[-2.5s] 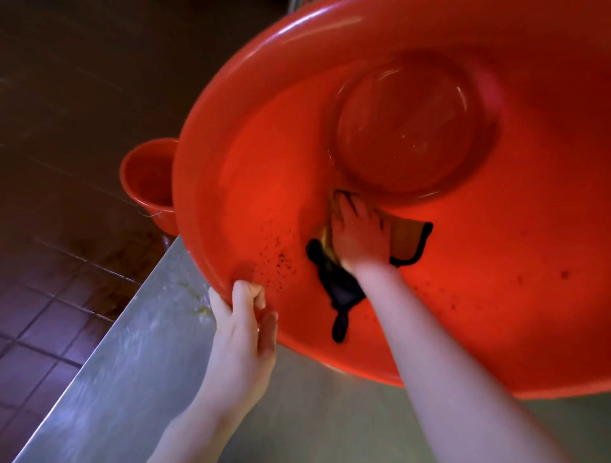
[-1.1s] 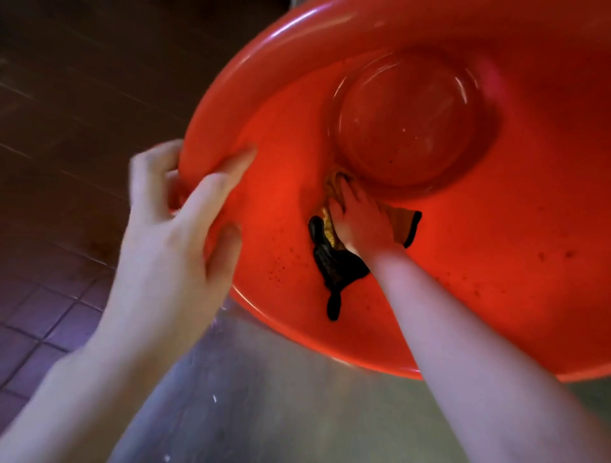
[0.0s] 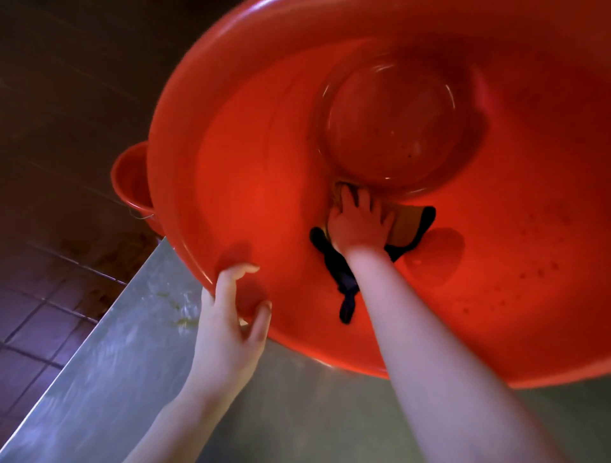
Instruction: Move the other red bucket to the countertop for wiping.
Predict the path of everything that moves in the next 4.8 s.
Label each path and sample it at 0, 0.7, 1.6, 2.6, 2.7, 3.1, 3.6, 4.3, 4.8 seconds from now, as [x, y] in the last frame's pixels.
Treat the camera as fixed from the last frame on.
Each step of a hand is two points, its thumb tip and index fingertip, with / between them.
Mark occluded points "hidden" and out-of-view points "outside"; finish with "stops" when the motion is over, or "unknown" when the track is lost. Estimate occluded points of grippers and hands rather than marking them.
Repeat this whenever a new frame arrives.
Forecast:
red plastic bucket with wire handle: [401, 181] [399, 179] [457, 240] [451, 223] [448, 212] [445, 217] [401, 198] [424, 242] [477, 247]
yellow cloth with black trim: [365, 241] [359, 235] [386, 336] [385, 267] [378, 262] [393, 263] [355, 316] [365, 315] [394, 271]
left hand: [267, 304]/[261, 273] [272, 306]/[265, 266] [308, 324]/[309, 285] [319, 340]/[315, 295] [307, 358]/[311, 310] [248, 271]/[262, 209] [277, 337]/[264, 287] [292, 338]/[281, 289] [267, 260]/[288, 213]
right hand: [336, 210]/[344, 189] [333, 204]/[341, 182] [334, 319]/[330, 289] [361, 226]/[369, 207] [357, 221]/[363, 202] [364, 225]/[376, 203] [304, 291]/[306, 260] [328, 279]/[336, 247] [369, 231]/[378, 210]

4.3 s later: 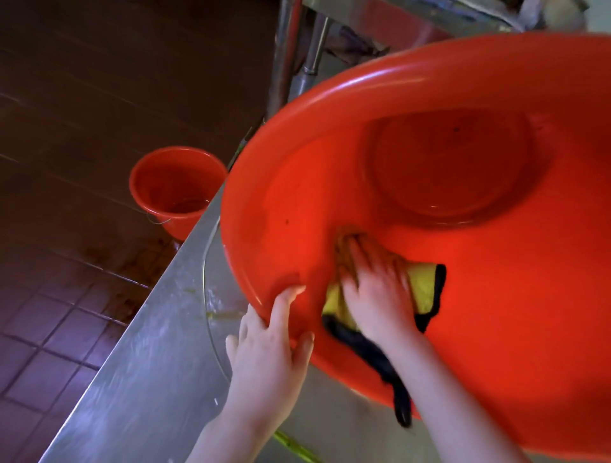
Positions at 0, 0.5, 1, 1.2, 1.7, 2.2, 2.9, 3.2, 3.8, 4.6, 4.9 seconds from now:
red plastic bucket with wire handle: [434, 229] [485, 230] [487, 218] [494, 221] [483, 231] [484, 228] [501, 169] [447, 115] [476, 67] [496, 94] [479, 104]
yellow cloth with black trim: [380, 304] [407, 261] [439, 269] [435, 269] [388, 296] [402, 267] [397, 264] [441, 157] [327, 166] [385, 191] [301, 209]
left hand: [311, 327]/[299, 281] [287, 251]/[304, 208] [322, 301]/[326, 258] [311, 268]/[322, 220] [305, 284]/[325, 213] [309, 305]/[328, 232] [290, 151]/outside [271, 20]/outside outside outside outside
right hand: [343, 271]/[348, 240] [381, 223]/[389, 202] [406, 234]/[410, 215] [400, 233]/[402, 213] [348, 267]/[354, 233] [384, 227]/[394, 208] [398, 235]/[381, 172] [453, 129]/[450, 41] [302, 222]/[289, 199] [360, 205]/[367, 169] [295, 197]/[288, 186]

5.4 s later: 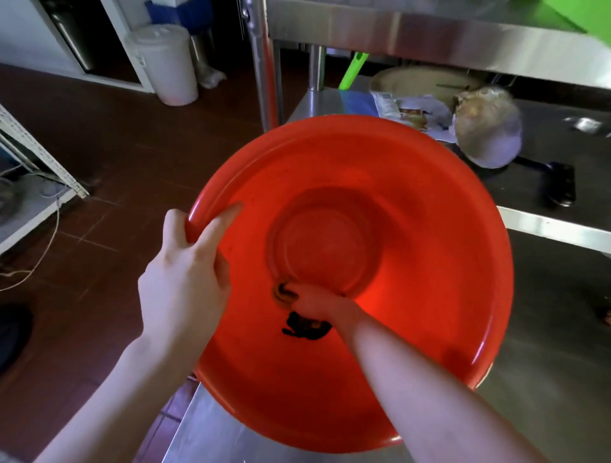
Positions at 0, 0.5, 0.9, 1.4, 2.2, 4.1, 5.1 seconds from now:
red plastic bucket with wire handle: [347, 282] [358, 287] [366, 292] [371, 290] [376, 291] [368, 323] [327, 369]
yellow cloth with black trim: [301, 310] [388, 227] [368, 302] [385, 244] [303, 311] [393, 377] [493, 388]
left hand: [215, 256]/[234, 203] [228, 273]/[249, 211] [234, 282]/[254, 216] [240, 295]/[257, 227] [243, 294]/[259, 231] [232, 307]/[248, 245] [273, 399]/[269, 332]
right hand: [291, 304]/[282, 293] [364, 242]/[364, 219] [339, 307]/[345, 303] [369, 259]/[362, 240] [285, 296]/[279, 290] [361, 384]/[351, 364] [468, 377]/[443, 336]

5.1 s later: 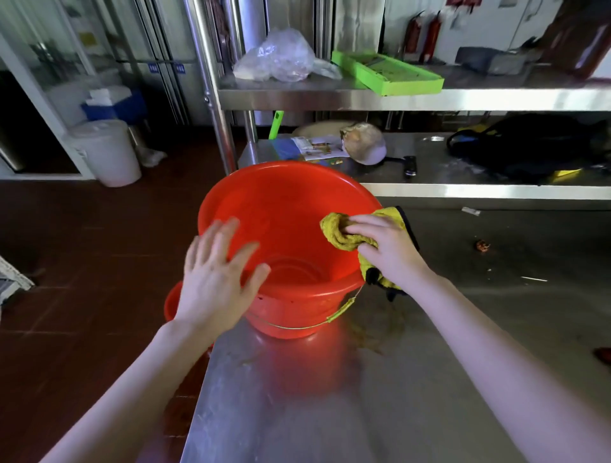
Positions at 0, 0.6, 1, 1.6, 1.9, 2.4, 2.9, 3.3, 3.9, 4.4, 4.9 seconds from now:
red plastic bucket with wire handle: [291, 250] [260, 257] [283, 293] [293, 283] [291, 280] [282, 284] [285, 292] [289, 299] [300, 311] [296, 309] [307, 264]
yellow cloth with black trim: [374, 244] [392, 249] [338, 265] [283, 262] [354, 253] [342, 250] [310, 253] [269, 258] [315, 275] [265, 272] [321, 245]
left hand: [267, 266]/[257, 245] [261, 248]/[244, 244] [213, 239]/[219, 270] [219, 234]/[226, 241] [215, 243]/[222, 235] [202, 262]/[217, 252] [192, 292]/[210, 273] [193, 315]/[205, 288] [224, 239]/[217, 206] [213, 256]/[218, 219] [243, 261]/[236, 233]
right hand: [362, 244]/[346, 229] [399, 233]/[395, 210] [324, 260]/[317, 238] [250, 277]/[248, 250] [330, 234]/[332, 227] [310, 230]/[318, 223] [281, 238]/[293, 220] [230, 259]/[239, 243] [284, 270]/[296, 246] [224, 271]/[229, 247] [284, 234]/[290, 222]

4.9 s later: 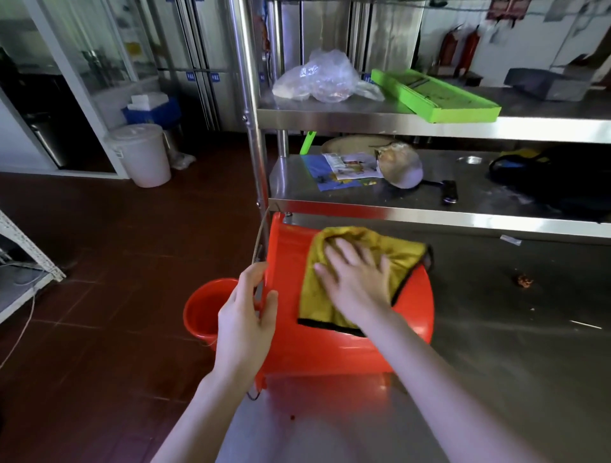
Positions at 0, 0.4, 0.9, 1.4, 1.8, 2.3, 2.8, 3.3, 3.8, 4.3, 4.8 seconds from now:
red plastic bucket with wire handle: [342, 304] [330, 305] [333, 312] [331, 330] [333, 327] [329, 322] [321, 331] [316, 326] [312, 333] [327, 340] [325, 330]
yellow cloth with black trim: [355, 279] [377, 275] [306, 283] [367, 293] [300, 291] [347, 283] [291, 326] [320, 294] [368, 295] [290, 326] [311, 295]
left hand: [274, 293]/[269, 264] [260, 313]/[254, 289] [262, 319]/[241, 268] [265, 266]/[259, 223] [257, 294]/[256, 255] [254, 320]/[251, 278] [259, 247]/[241, 225] [246, 297]/[236, 263] [242, 338]/[233, 295] [254, 239]/[248, 227] [242, 296]/[244, 264]
right hand: [317, 265]/[323, 250] [357, 260]/[370, 241] [269, 288]/[277, 266] [349, 274]/[360, 252] [263, 284]/[270, 257] [321, 256]/[326, 241] [260, 340]/[259, 301] [292, 278]/[298, 258] [346, 263]/[349, 252] [255, 336]/[254, 297] [284, 277]/[291, 257]

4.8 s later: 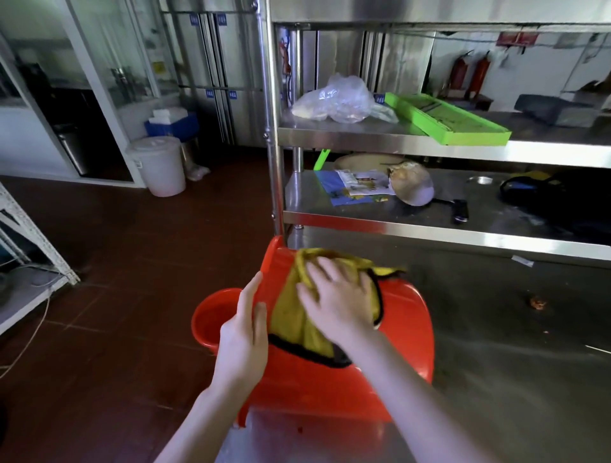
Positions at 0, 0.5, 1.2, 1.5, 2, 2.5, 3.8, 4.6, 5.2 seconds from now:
red plastic bucket with wire handle: [339, 339] [332, 340] [340, 343] [340, 342] [334, 340] [332, 347] [323, 352] [297, 362] [288, 376]
yellow cloth with black trim: [325, 305] [388, 311] [362, 326] [346, 306] [392, 311] [295, 341] [291, 318] [305, 314] [334, 358]
left hand: [260, 303]/[264, 272] [253, 336]/[256, 299] [279, 284]/[280, 256] [267, 313]/[270, 284] [259, 335]/[263, 303] [280, 249]/[258, 223] [237, 345]/[231, 310] [213, 339]/[206, 307] [225, 289]/[216, 245]
right hand: [299, 286]/[306, 267] [373, 277]/[376, 270] [348, 317]/[355, 291] [321, 284]/[326, 267] [379, 280]/[383, 270] [268, 359]/[265, 324] [258, 322]/[259, 292] [281, 287]/[284, 274] [309, 351]/[311, 319]

